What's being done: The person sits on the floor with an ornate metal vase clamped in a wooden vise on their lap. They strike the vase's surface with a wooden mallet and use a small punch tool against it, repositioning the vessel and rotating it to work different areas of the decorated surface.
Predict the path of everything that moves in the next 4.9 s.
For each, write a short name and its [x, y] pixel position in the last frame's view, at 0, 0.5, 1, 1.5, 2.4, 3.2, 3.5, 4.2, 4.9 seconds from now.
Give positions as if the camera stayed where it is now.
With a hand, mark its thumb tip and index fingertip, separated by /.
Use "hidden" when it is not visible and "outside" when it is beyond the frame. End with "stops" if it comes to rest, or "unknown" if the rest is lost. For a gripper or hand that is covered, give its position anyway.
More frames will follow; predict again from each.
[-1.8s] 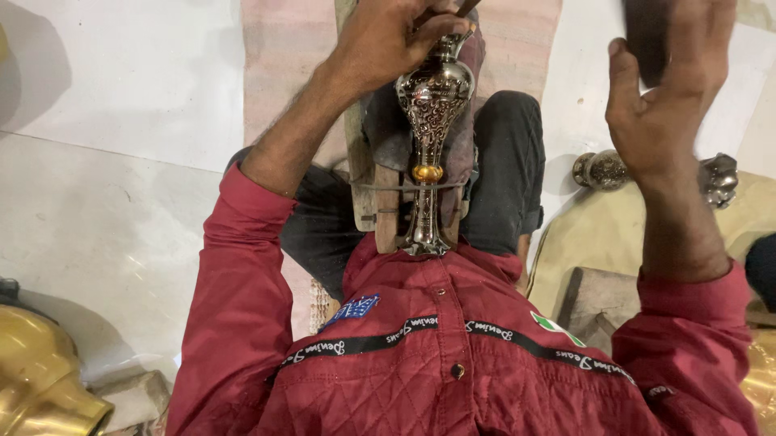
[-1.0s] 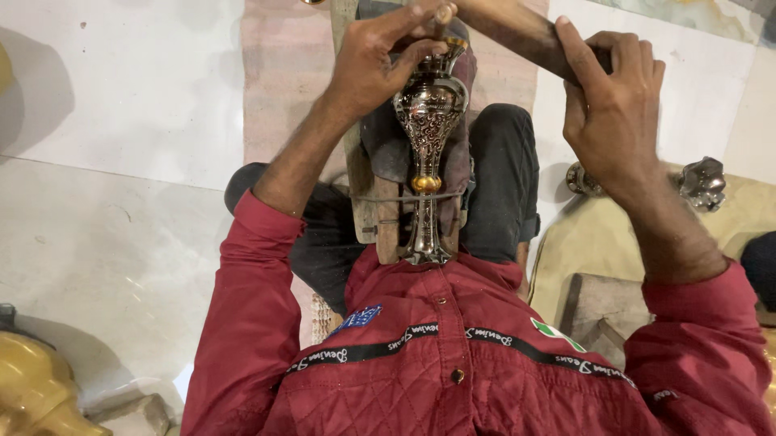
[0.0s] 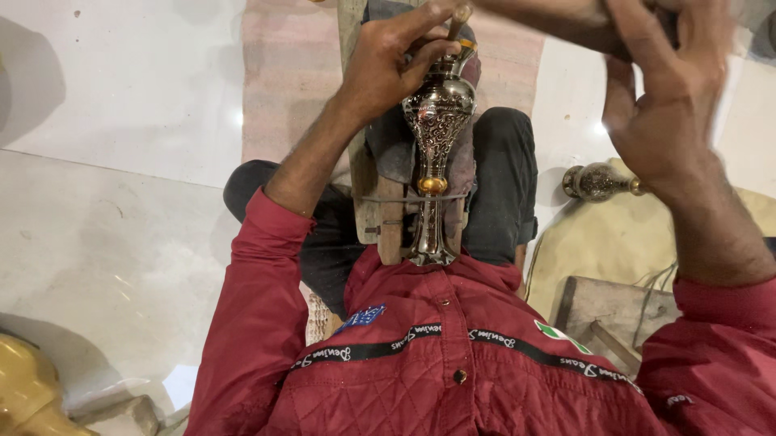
flat wooden mallet stick: [570, 17] [557, 18] [573, 17] [608, 20] [549, 13] [544, 19] [580, 15] [544, 18] [574, 24]
small punch tool: [457, 23] [457, 32] [462, 27] [463, 27] [443, 35] [443, 41] [443, 32] [443, 43] [444, 35]
left hand: [455, 43]/outside [458, 45]/[467, 2] [461, 43]/outside [463, 41]/outside [454, 40]/[455, 5] [456, 42]/[459, 7] [453, 43]/[462, 4] [453, 45]/[455, 20] [457, 47]/[451, 25]
right hand: [635, 59]/[612, 14] [632, 62]/[615, 7] [627, 52]/[608, 4] [645, 60]/[611, 13] [668, 53]/[613, 13] [663, 47]/[597, 5] [665, 48]/[600, 4] [653, 38]/[591, 4] [668, 49]/[628, 15]

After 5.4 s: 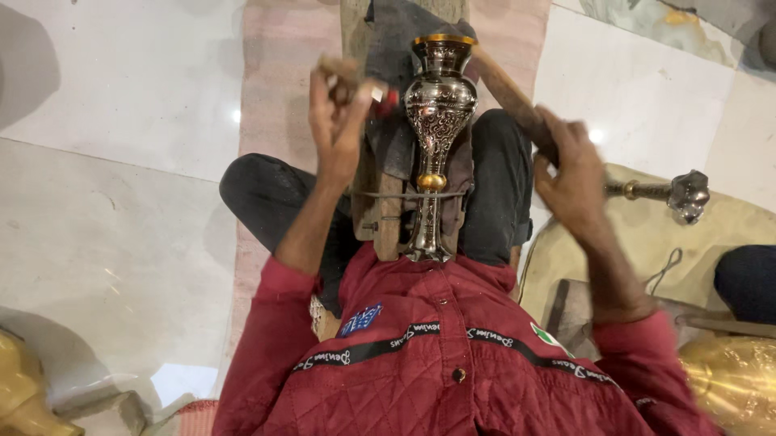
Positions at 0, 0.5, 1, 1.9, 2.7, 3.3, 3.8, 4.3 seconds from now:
ornate engraved metal vase with gold bands: [436, 137] [432, 127] [426, 148] [420, 176] [419, 181] [434, 133] [431, 126] [432, 124]
flat wooden mallet stick: [519, 107] [439, 243] [434, 249] [498, 150] [472, 169] hidden hidden [468, 161]
small punch tool: [352, 80] [387, 242] [412, 282] [398, 202] [393, 204] [394, 178] [373, 206] [343, 139]
left hand: [368, 84]/[356, 57] [409, 253]/[395, 229] [402, 272]/[400, 263] [409, 206]/[394, 192] [396, 207]/[386, 200] [404, 184]/[399, 177] [391, 206]/[390, 197] [345, 153]/[347, 133]
right hand: [543, 156]/[544, 111] [435, 256]/[447, 234] [438, 269]/[448, 253] [474, 186]/[493, 167] [409, 282]/[404, 253] [436, 205]/[422, 197] [426, 218]/[430, 207] [464, 192]/[461, 166]

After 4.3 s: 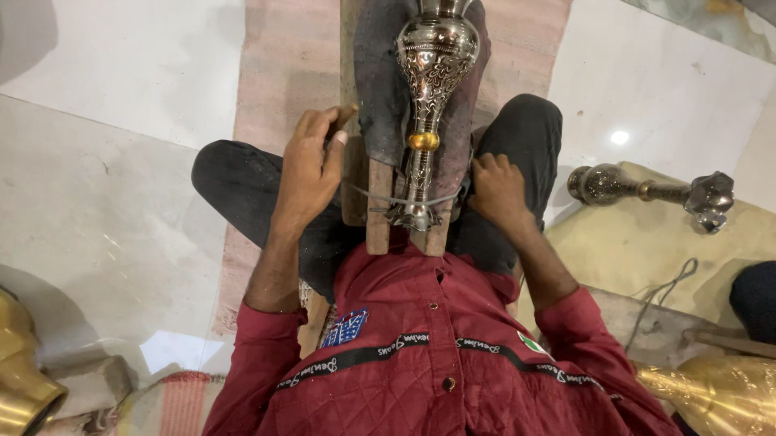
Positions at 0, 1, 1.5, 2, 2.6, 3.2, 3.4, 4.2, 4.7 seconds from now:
flat wooden mallet stick: [477, 151] [527, 96] [520, 82] [544, 76] [509, 85] [513, 80] [481, 100] [507, 85] [518, 90]
small punch tool: [343, 117] [457, 93] [462, 96] [464, 95] [464, 97] [465, 91] [465, 95] [463, 84] [463, 86]
left hand: [344, 132]/[348, 111] [446, 123]/[470, 74] [447, 124]/[467, 80] [450, 123]/[470, 78] [445, 124]/[469, 77] [451, 116]/[480, 71] [451, 111]/[483, 70] [451, 109]/[462, 76] [449, 107]/[456, 78]
right hand: [470, 184]/[470, 156] [499, 150]/[519, 142] [511, 131]/[526, 122] [524, 121]/[529, 112] [515, 116]/[524, 111] [508, 129]/[528, 109] [481, 148]/[502, 106] [511, 133]/[523, 86] [528, 129]/[544, 81]

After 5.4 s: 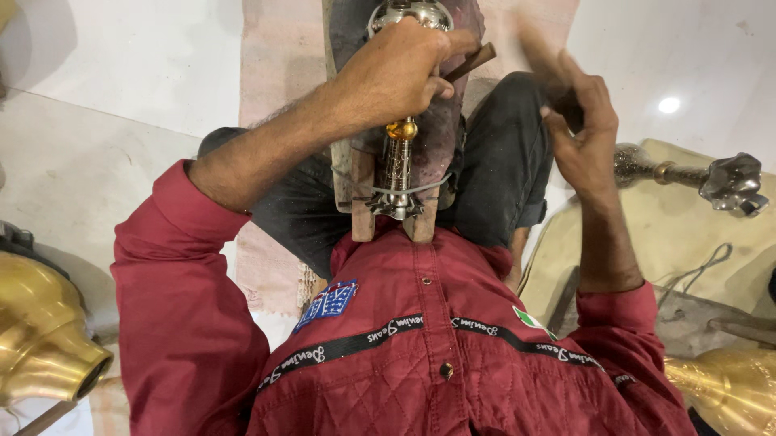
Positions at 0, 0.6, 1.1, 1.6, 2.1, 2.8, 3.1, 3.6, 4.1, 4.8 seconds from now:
flat wooden mallet stick: [549, 70] [565, 63] [575, 62] [557, 66] [523, 74] [609, 67] [611, 64] [639, 62] [542, 55] [608, 30]
small punch tool: [469, 64] [471, 66] [473, 66] [476, 66] [480, 79] [482, 78] [479, 75] [482, 71] [460, 58] [467, 50]
left hand: [454, 95]/[460, 58] [455, 89]/[480, 43] [454, 87]/[480, 37] [457, 88]/[489, 42] [454, 95]/[492, 60] [456, 102]/[491, 64] [456, 97]/[492, 56] [458, 92]/[492, 49] [450, 87]/[470, 28] [453, 81]/[467, 29]
right hand: [544, 113]/[563, 59] [547, 113]/[572, 61] [544, 109]/[579, 57] [546, 114]/[575, 67] [511, 133]/[531, 81] [537, 126]/[584, 77] [553, 124]/[611, 79] [553, 117]/[600, 65] [544, 105]/[561, 41] [580, 69]/[592, 12]

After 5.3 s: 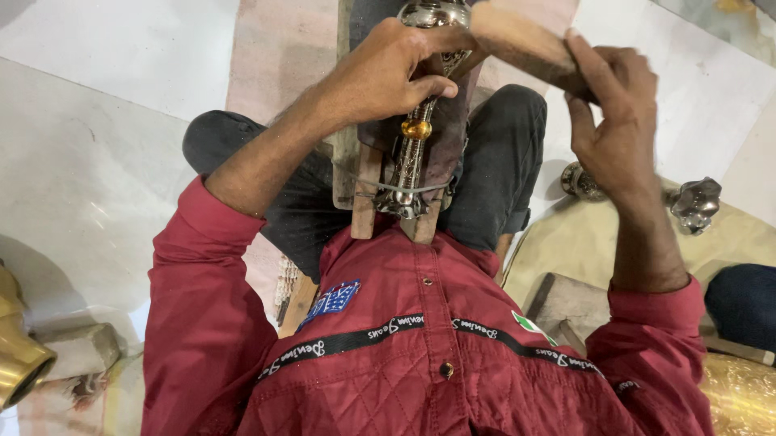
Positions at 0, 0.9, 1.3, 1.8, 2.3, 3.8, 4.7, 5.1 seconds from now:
flat wooden mallet stick: [537, 51] [550, 47] [542, 53] [530, 72] [562, 79] [580, 21] [625, 27] [578, 11]
small punch tool: [468, 64] [475, 64] [476, 68] [482, 79] [483, 85] [442, 53] stops
left hand: [453, 91]/[477, 36] [454, 91]/[489, 40] [458, 92]/[491, 39] [459, 97]/[498, 55] [459, 104]/[501, 65] [438, 81]/[446, 29] [443, 84]/[452, 34] [442, 86]/[456, 36]
right hand: [569, 94]/[591, 40] [570, 92]/[590, 35] [568, 104]/[583, 48] [545, 125]/[562, 69] [570, 117]/[595, 71] [588, 60]/[593, 9] [616, 46]/[584, 14] [611, 51]/[611, 14]

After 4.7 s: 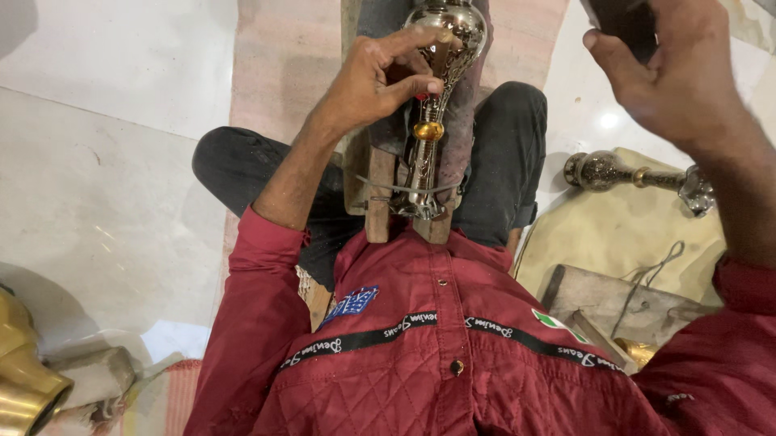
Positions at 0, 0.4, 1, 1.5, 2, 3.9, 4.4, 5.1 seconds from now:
ornate engraved metal vase with gold bands: [436, 90] [436, 90] [436, 90] [436, 90] [436, 90] [419, 86] [419, 96] [425, 93]
flat wooden mallet stick: [621, 19] [571, 7] [533, 16] [615, 20] [540, 24] [401, 220] [377, 249] [595, 85]
small punch tool: [440, 55] [442, 60] [438, 62] [441, 58] [408, 41] hidden hidden [395, 53]
left hand: [441, 87]/[448, 37] [441, 88]/[452, 39] [444, 87]/[456, 47] [445, 86]/[456, 53] [425, 67]/[417, 14] unknown
right hand: [612, 38]/[580, 10] [607, 43]/[605, 8] [607, 32]/[577, 4] [599, 46]/[593, 23] [586, 70]/[573, 21] [421, 232]/[428, 205] [429, 238]/[418, 215] [558, 116]/[580, 74]

